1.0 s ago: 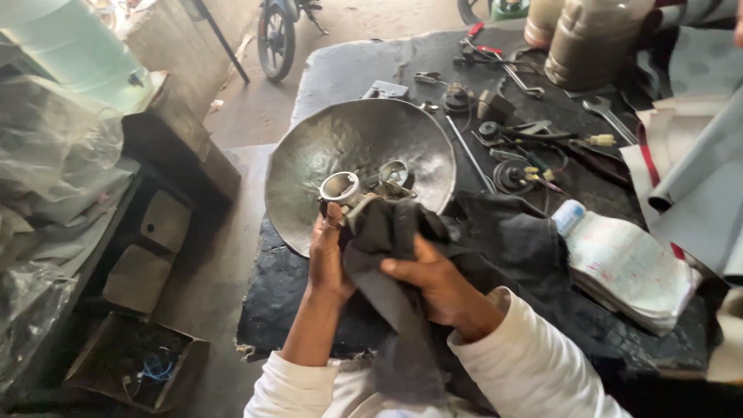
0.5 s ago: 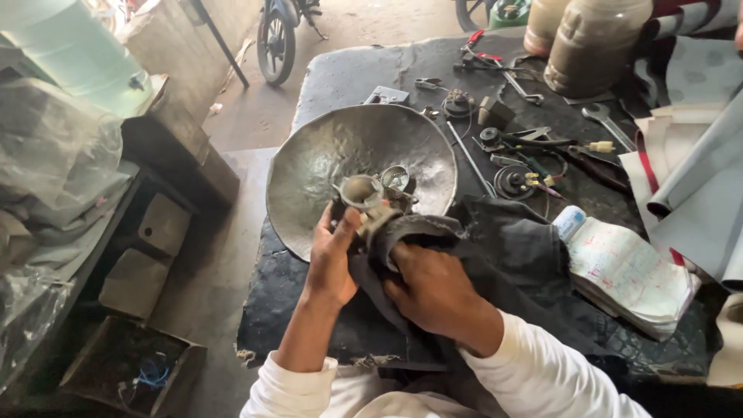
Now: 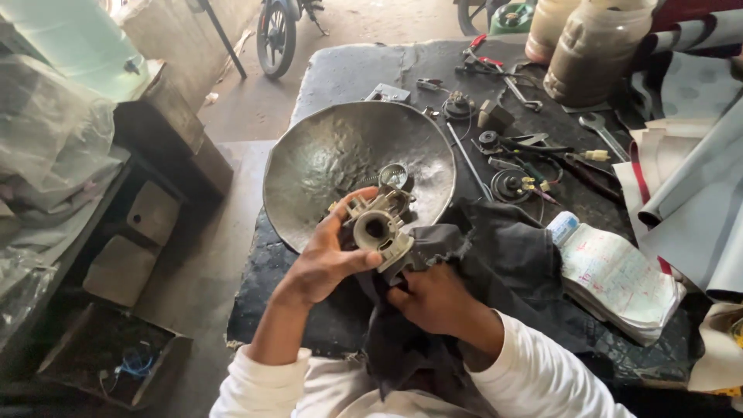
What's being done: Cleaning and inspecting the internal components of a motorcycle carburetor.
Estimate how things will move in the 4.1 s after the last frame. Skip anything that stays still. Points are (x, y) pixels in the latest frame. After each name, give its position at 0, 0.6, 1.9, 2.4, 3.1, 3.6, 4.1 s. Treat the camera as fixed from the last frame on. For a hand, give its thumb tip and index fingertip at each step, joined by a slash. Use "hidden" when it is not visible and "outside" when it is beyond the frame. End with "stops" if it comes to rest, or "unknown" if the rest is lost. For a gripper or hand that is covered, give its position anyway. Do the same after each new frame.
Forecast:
metal carburetor body: (380, 230) (389, 227) (387, 217) (393, 201) (358, 204) (384, 207) (393, 212)
dark grey cleaning rag: (416, 290) (414, 294) (418, 269) (419, 270) (420, 263) (402, 289) (416, 290)
left hand: (380, 262)/(374, 190) (392, 264)/(376, 181) (386, 190)/(382, 165) (371, 195)/(365, 159) (327, 171)/(330, 162) (395, 184)/(392, 164) (400, 187)/(400, 175)
right hand: (394, 296)/(388, 272) (382, 303)/(380, 268) (386, 276)/(383, 250) (395, 250)/(398, 233) (421, 276)/(416, 254) (389, 282)/(386, 237) (409, 253)/(396, 241)

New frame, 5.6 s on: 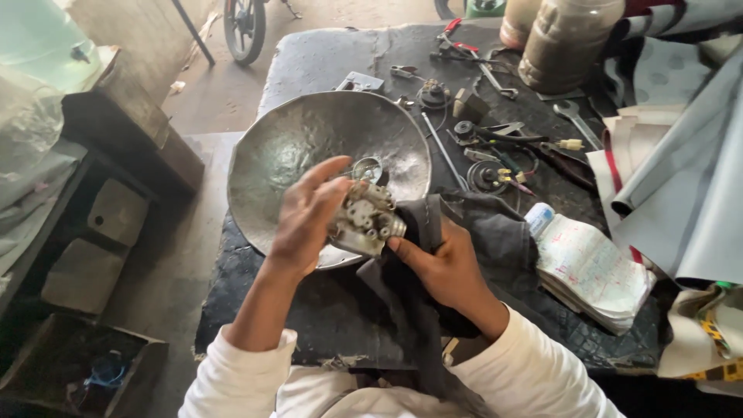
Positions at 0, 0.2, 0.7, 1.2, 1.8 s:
left hand: (341, 182)/(348, 162) (337, 205)/(350, 181) (336, 184)/(345, 178) (345, 190)/(358, 189) (365, 198)/(367, 195)
right hand: (393, 240)/(394, 220) (388, 240)/(392, 221) (401, 249)/(395, 233) (377, 265)/(385, 241) (413, 241)/(414, 213)

